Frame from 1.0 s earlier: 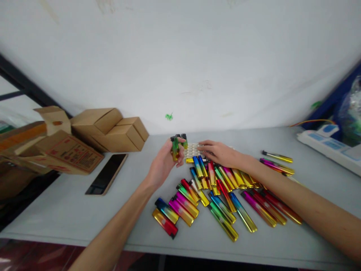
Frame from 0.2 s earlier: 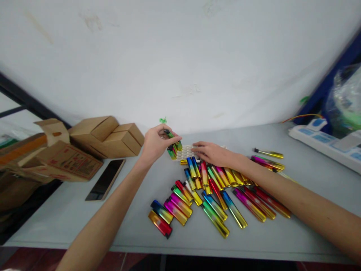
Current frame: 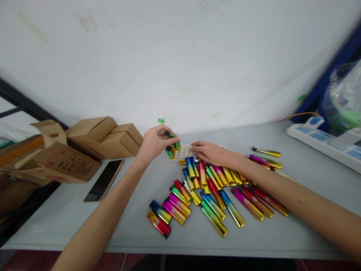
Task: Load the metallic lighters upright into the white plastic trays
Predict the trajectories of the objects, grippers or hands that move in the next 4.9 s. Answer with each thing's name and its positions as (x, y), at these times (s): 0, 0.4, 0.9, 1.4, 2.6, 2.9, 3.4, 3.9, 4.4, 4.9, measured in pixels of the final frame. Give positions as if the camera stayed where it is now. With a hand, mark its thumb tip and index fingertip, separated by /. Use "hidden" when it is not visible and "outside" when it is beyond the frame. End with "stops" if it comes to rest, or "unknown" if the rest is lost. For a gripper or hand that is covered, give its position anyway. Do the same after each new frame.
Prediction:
green and gold metallic lighter: (170, 141) (172, 144) (172, 146) stops
blue and gold metallic lighter: (190, 168) (190, 168) (190, 168) (190, 168) (190, 168) (191, 167) (185, 159) (173, 152) (170, 158) (169, 157)
left hand: (182, 140)/(174, 135) (178, 145)/(176, 141) (178, 147)/(176, 143) (179, 147)/(179, 144) (178, 149)/(181, 142) (190, 160)/(183, 168) (189, 153)/(183, 160) (180, 148)/(180, 156) (178, 154)/(173, 164) (178, 151)/(174, 162)

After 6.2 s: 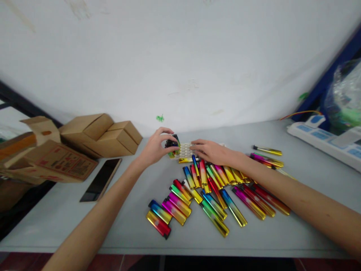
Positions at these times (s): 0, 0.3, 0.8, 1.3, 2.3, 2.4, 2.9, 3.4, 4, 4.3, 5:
silver and gold metallic lighter: (186, 160) (186, 160) (186, 160) (188, 160) (185, 162) (185, 162) (181, 160) (175, 149) (168, 164) (166, 161) (164, 156)
left hand: (179, 147)/(177, 144) (179, 147)/(177, 144) (179, 149)/(177, 146) (189, 166)/(189, 161) (183, 166)/(186, 162) (182, 166)/(184, 162) (177, 164)/(181, 160) (173, 158)/(174, 157) (173, 153)/(174, 163) (173, 153)/(168, 169) (171, 153)/(169, 162)

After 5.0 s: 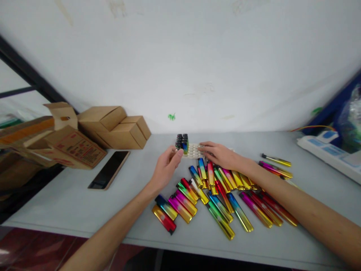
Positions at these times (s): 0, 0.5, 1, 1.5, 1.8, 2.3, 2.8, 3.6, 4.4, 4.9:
silver and gold metallic lighter: (175, 153) (180, 148) (183, 150) (183, 149) (184, 149) (180, 151) (180, 151) (180, 151) (180, 151) hidden
blue and gold metallic lighter: (202, 169) (202, 169) (202, 169) (202, 169) (202, 169) (202, 169) (202, 169) (202, 169) (201, 171) (193, 155)
left hand: (183, 151)/(179, 159) (183, 148)/(179, 142) (186, 149)/(185, 144) (185, 150)/(185, 146) (186, 150)/(184, 140) (185, 159)/(180, 134) (185, 161)/(180, 141) (180, 159)/(177, 140) (198, 168)/(208, 170) (194, 161)/(193, 154)
right hand: (204, 154)/(197, 152) (204, 154)/(197, 150) (203, 153)/(197, 150) (203, 153)/(196, 150) (203, 153)/(196, 150) (204, 153)/(196, 150) (197, 165)/(206, 163) (199, 153)/(194, 149) (201, 159)/(195, 152) (197, 162)/(196, 151)

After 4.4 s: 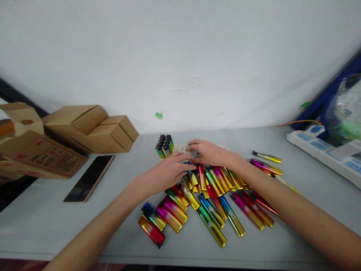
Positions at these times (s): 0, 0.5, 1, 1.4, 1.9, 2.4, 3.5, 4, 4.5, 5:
blue and gold metallic lighter: (192, 173) (182, 158) (180, 155) (173, 156) (166, 159) (167, 161) (172, 127) (175, 138) (174, 141) (176, 141)
left hand: (188, 171)/(199, 172) (183, 165)/(182, 157) (183, 158)/(182, 154) (180, 154)/(182, 156) (168, 146)/(166, 167) (171, 153)/(167, 168) (179, 128)/(173, 122) (180, 139)/(177, 136) (179, 143)/(175, 140) (183, 140)/(180, 130)

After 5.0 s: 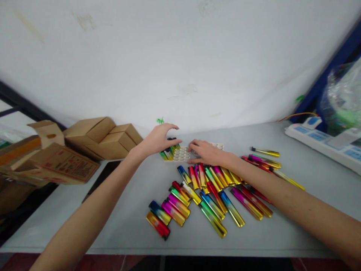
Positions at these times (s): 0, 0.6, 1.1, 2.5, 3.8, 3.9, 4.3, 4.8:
blue and gold metallic lighter: (184, 175) (183, 174) (179, 161) (173, 152) (171, 144) (171, 144) (171, 143) (174, 145)
left hand: (182, 141)/(179, 132) (186, 165)/(175, 177) (182, 151)/(179, 160) (172, 144)/(182, 154) (179, 146)/(176, 141) (179, 146)/(176, 141) (179, 144)/(174, 141) (178, 159)/(169, 165)

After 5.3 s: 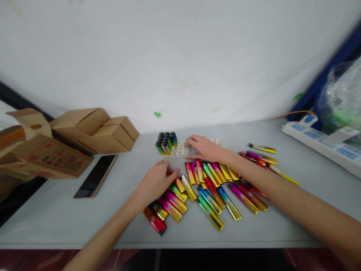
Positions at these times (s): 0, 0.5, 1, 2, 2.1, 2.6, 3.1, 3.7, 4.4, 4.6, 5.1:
red and gold metallic lighter: (177, 181) (172, 163) (179, 147) (171, 150) (171, 150) (171, 149) (163, 139) (170, 153) (171, 154) (171, 155) (167, 144)
left hand: (179, 168)/(171, 176) (175, 150)/(169, 155) (188, 143)/(185, 146) (179, 148)/(174, 159) (178, 148)/(175, 158) (179, 144)/(176, 152) (168, 132)/(171, 139) (179, 150)/(175, 160) (180, 150)/(175, 161) (179, 151)/(174, 160) (171, 139)/(172, 140)

